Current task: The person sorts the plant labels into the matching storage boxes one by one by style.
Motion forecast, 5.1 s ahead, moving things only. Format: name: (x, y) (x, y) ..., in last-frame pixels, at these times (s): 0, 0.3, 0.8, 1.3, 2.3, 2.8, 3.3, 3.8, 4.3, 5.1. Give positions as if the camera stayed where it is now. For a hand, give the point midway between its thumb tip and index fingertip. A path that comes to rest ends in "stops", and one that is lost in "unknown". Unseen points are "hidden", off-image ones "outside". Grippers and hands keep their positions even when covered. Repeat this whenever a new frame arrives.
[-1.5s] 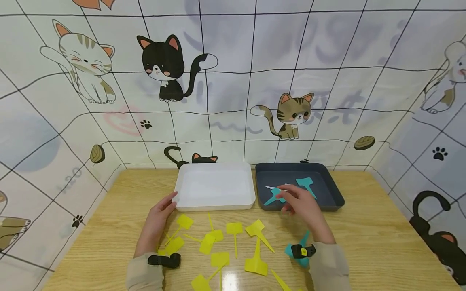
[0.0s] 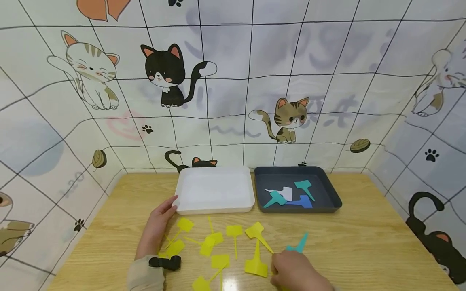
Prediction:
yellow plant label with wide tapered stem: (280, 286) (277, 286) (281, 289) (287, 282) (273, 273) (272, 269) (277, 258) (275, 231) (285, 204) (312, 180)
right hand: (278, 283) (276, 281) (271, 276) (280, 256) (284, 259) (291, 266) (298, 264) (293, 243) (298, 220) (322, 193)

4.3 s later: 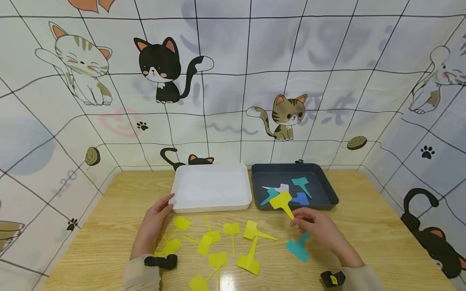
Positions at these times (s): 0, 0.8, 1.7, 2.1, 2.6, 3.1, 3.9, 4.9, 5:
yellow plant label with wide tapered stem: (282, 202) (310, 177) (318, 189) stops
right hand: (296, 218) (319, 191) (325, 192) (328, 193) (329, 196) (327, 199) (323, 201) (323, 197) (323, 194)

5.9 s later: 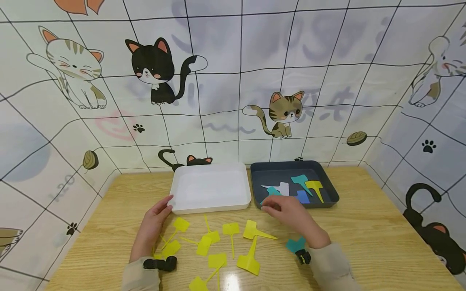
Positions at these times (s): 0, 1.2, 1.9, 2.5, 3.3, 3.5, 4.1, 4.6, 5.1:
yellow plant label with wide tapered stem: (253, 230) (250, 229) (251, 231) (253, 234) (255, 209) (257, 197) (262, 188) (264, 185) (270, 179)
right hand: (265, 209) (256, 230) (261, 234) (268, 238) (269, 214) (270, 208) (276, 196) (281, 191) (287, 187)

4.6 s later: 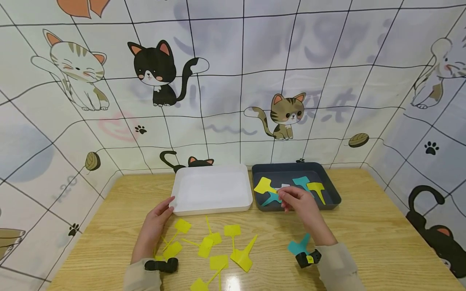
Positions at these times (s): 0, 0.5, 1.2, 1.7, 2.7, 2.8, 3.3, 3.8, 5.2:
yellow plant label with wide tapered stem: (265, 187) (272, 180) (274, 174) (272, 174) (267, 179) (266, 182) (263, 189) stops
right hand: (282, 193) (289, 188) (285, 184) (279, 182) (275, 186) (273, 187) (269, 191) stops

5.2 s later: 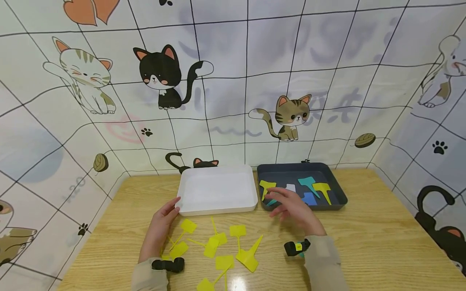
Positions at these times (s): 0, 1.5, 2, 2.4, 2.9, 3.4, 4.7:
teal T-shaped plant label: (303, 254) (303, 254) (307, 252) (298, 243) (296, 242) (296, 235) (301, 225)
right hand: (272, 192) (319, 225) (316, 238) (317, 242) (315, 244) (314, 242) (315, 238)

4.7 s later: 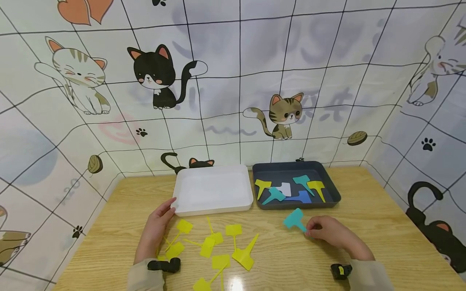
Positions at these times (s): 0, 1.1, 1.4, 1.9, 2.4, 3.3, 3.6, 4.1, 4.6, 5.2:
teal T-shaped plant label: (296, 220) (300, 196) (302, 184) (294, 176) (288, 173) (284, 185) (287, 181) (283, 183) stops
right hand: (309, 233) (316, 208) (317, 199) (309, 186) (301, 180) (298, 183) (298, 182) (296, 186) (295, 184) (267, 190)

